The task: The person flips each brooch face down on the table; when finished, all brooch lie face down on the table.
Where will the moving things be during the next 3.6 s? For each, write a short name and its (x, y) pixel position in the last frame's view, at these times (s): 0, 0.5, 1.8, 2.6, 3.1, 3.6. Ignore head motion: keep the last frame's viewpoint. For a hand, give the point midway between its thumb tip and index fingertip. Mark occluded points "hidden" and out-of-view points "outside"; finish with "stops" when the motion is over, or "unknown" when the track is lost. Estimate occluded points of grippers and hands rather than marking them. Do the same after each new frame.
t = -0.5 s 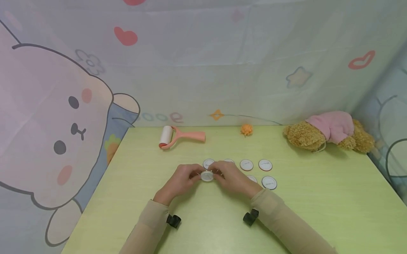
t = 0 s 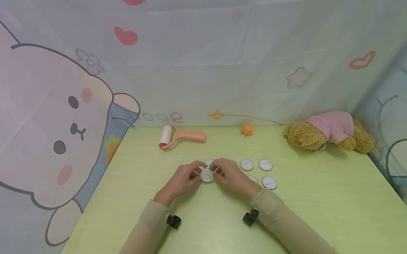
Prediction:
left hand: (203, 169) (203, 172) (204, 175) stops

